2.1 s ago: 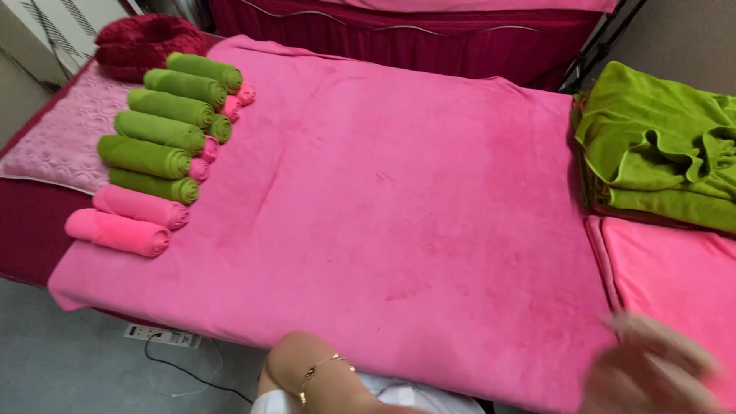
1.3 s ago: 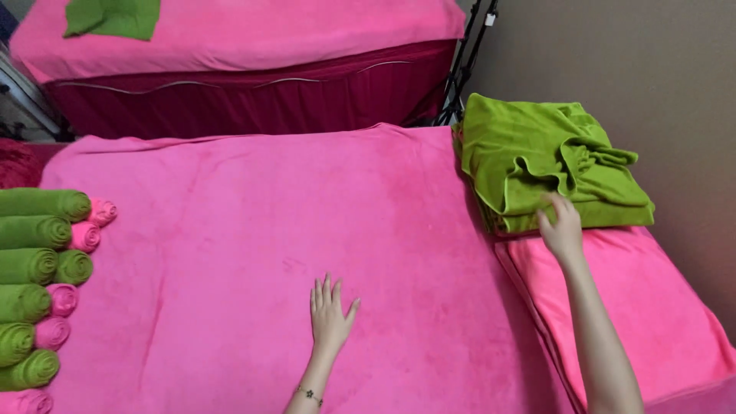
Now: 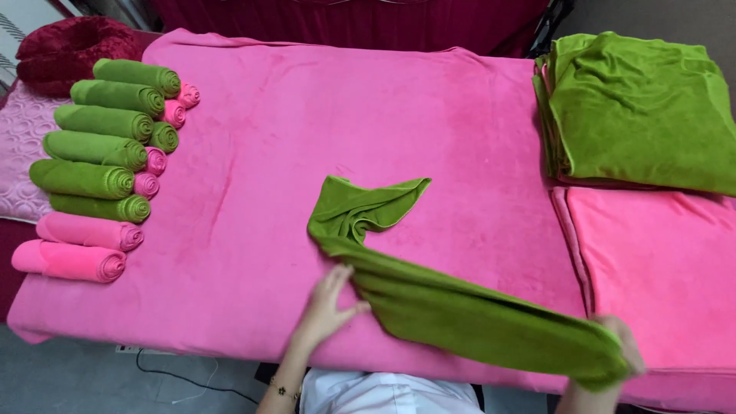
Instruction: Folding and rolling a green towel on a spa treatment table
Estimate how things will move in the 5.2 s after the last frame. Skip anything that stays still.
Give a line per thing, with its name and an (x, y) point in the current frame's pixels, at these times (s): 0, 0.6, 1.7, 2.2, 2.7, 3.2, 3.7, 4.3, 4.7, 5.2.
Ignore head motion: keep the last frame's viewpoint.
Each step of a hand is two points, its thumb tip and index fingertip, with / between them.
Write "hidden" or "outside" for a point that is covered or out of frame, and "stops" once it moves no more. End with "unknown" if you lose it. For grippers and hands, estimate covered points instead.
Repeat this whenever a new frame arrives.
green towel: (431, 301) (383, 267) (445, 186) (444, 196) (421, 201) (411, 221) (409, 212) (404, 224) (393, 252) (387, 47)
left hand: (371, 308)/(355, 268) (341, 209)/(321, 216) (346, 99)/(323, 58) (415, 302)/(432, 281) (333, 308)/(334, 292) (327, 373)/(322, 364) (333, 267)/(335, 263) (315, 295)/(322, 295) (284, 217)/(294, 223) (289, 100)/(293, 80)
right hand: (528, 349)/(517, 342) (387, 224)/(396, 223) (466, 118)/(483, 90) (480, 311)/(482, 278) (470, 340)/(470, 308) (493, 366)/(481, 367) (486, 274)/(481, 262) (484, 295)/(489, 292) (512, 225)/(503, 237) (508, 98)/(498, 95)

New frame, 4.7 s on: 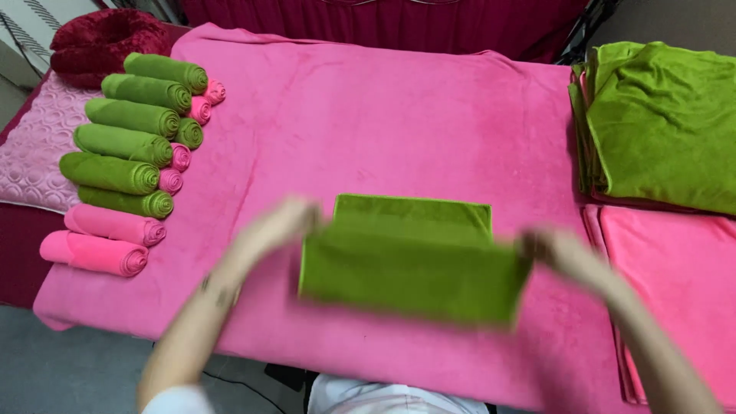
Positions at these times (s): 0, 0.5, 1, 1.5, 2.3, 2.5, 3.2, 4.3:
green towel: (412, 262) (417, 53) (408, 145) (403, 172) (399, 201) stops
left hand: (305, 221)/(314, 229) (315, 104)/(321, 84) (320, 275)/(326, 267) (309, 312)/(315, 299) (294, 353)/(301, 351) (294, 358)/(299, 352) (322, 341)/(316, 324) (417, 200)/(411, 179)
right hand: (539, 244)/(529, 255) (543, 111)/(533, 107) (490, 285)/(476, 280) (479, 327)/(469, 321) (469, 375)/(464, 367) (465, 382)/(461, 371) (464, 357)/(465, 341) (408, 196)/(416, 173)

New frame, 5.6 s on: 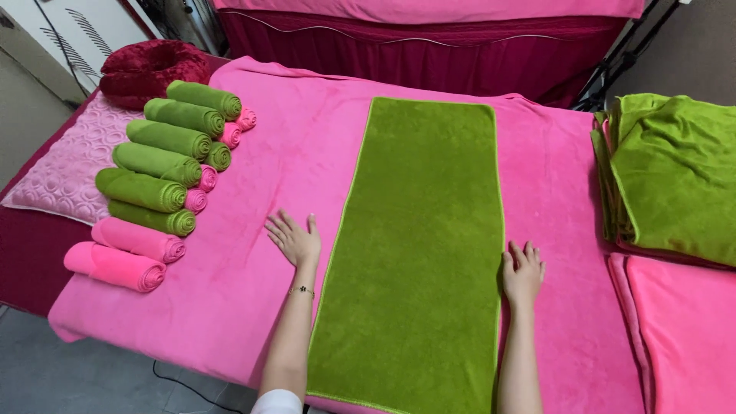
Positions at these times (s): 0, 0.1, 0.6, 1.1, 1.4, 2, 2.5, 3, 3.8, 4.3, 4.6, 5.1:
left hand: (313, 215)/(281, 210) (310, 214)/(278, 211) (311, 214)/(280, 211) (310, 213)/(280, 210) (311, 212)/(280, 209) (311, 213)/(280, 209) (311, 213)/(280, 210) (311, 213)/(281, 210) (314, 212)/(287, 208) (304, 222)/(283, 214) (396, 223)/(389, 205) (337, 248)/(318, 230)
right hand: (505, 252)/(510, 241) (503, 252)/(508, 241) (500, 252)/(504, 241) (499, 250)/(504, 241) (499, 251)/(503, 241) (499, 251)/(504, 241) (499, 251)/(505, 241) (498, 250)/(504, 241) (499, 245)/(501, 240) (500, 244)/(503, 239) (464, 235)/(471, 223) (493, 265)/(512, 255)

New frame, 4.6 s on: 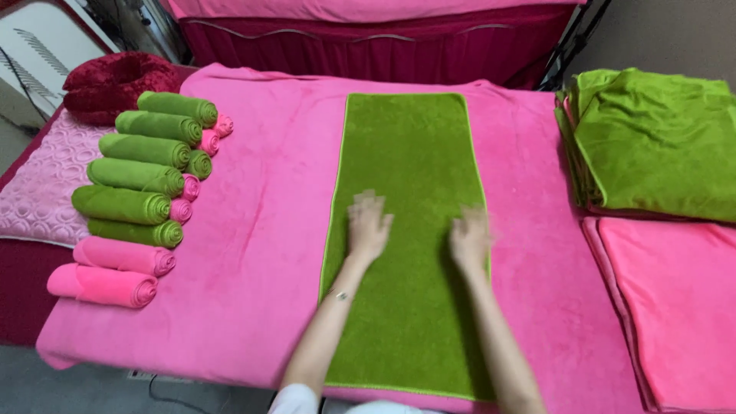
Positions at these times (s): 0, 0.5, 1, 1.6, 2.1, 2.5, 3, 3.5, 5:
left hand: (389, 214)/(379, 197) (332, 245)/(311, 229) (393, 270)/(379, 250) (410, 293)/(392, 263) (326, 346)/(295, 313) (412, 278)/(394, 245) (264, 337)/(251, 320) (394, 329)/(379, 288) (412, 182)/(408, 165)
right hand: (454, 219)/(460, 206) (485, 245)/(503, 233) (425, 273)/(442, 250) (400, 282)/(422, 255) (473, 391)/(487, 326) (406, 267)/(413, 237) (496, 293)/(506, 268) (390, 332)/(391, 290) (410, 183)/(416, 163)

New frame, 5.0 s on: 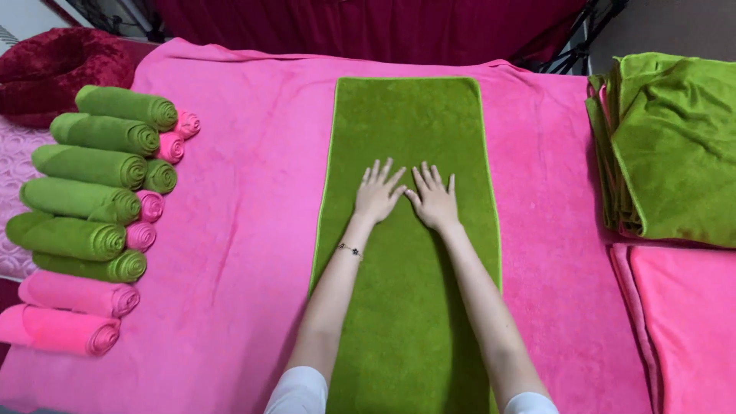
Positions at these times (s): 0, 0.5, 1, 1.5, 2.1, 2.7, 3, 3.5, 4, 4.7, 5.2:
green towel: (408, 230) (408, 230) (408, 230) (408, 230) (414, 232) (414, 216) (409, 210) (407, 210) (406, 218) stops
left hand: (408, 188)/(403, 167) (368, 189)/(350, 167) (334, 256)/(312, 236) (361, 317)/(346, 285) outside/(315, 413) outside/(306, 405) (311, 410)/(308, 407) (309, 405)/(298, 403) (371, 268)/(359, 240) (344, 250)/(341, 226) (346, 251)/(341, 225)
right hand: (406, 191)/(413, 167) (455, 188)/(470, 168) (478, 229)/(505, 213) (441, 331)/(454, 297) outside (378, 226)/(377, 226) (330, 215)/(330, 213) (324, 223)/(327, 206) (402, 277)/(407, 247) (322, 366)/(310, 323) outside

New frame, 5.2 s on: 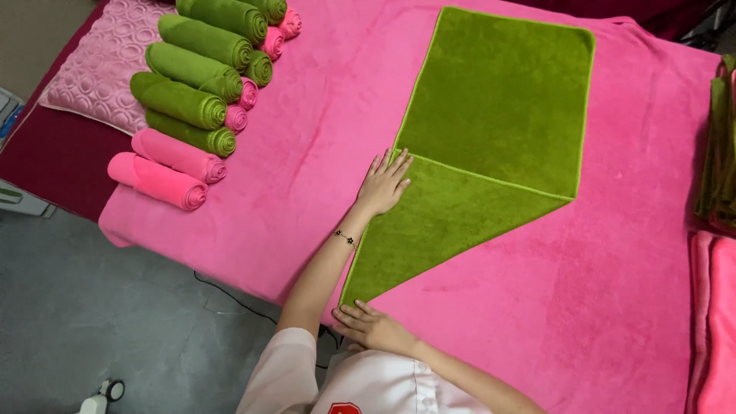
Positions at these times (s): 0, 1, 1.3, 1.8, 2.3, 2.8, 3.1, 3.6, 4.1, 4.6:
green towel: (485, 155) (485, 155) (485, 155) (485, 155) (473, 162) (476, 162) (469, 168) (432, 192) stops
left hand: (412, 180)/(412, 155) (410, 181)/(414, 159) (411, 180)/(412, 155) (403, 188)/(392, 160) (360, 305)/(360, 281) (326, 310)/(337, 296) (293, 304)/(303, 288) (227, 282)/(231, 279) (398, 249)/(382, 216) (405, 249)/(389, 216)
right hand: (347, 347)/(333, 325) (326, 361)/(322, 360) (380, 257)/(376, 246) (342, 365)/(325, 353) (543, 209)/(535, 196) (552, 206)/(544, 198) (547, 221)/(536, 212) (472, 281)/(473, 275) (403, 242)/(403, 212) (468, 242)/(481, 209)

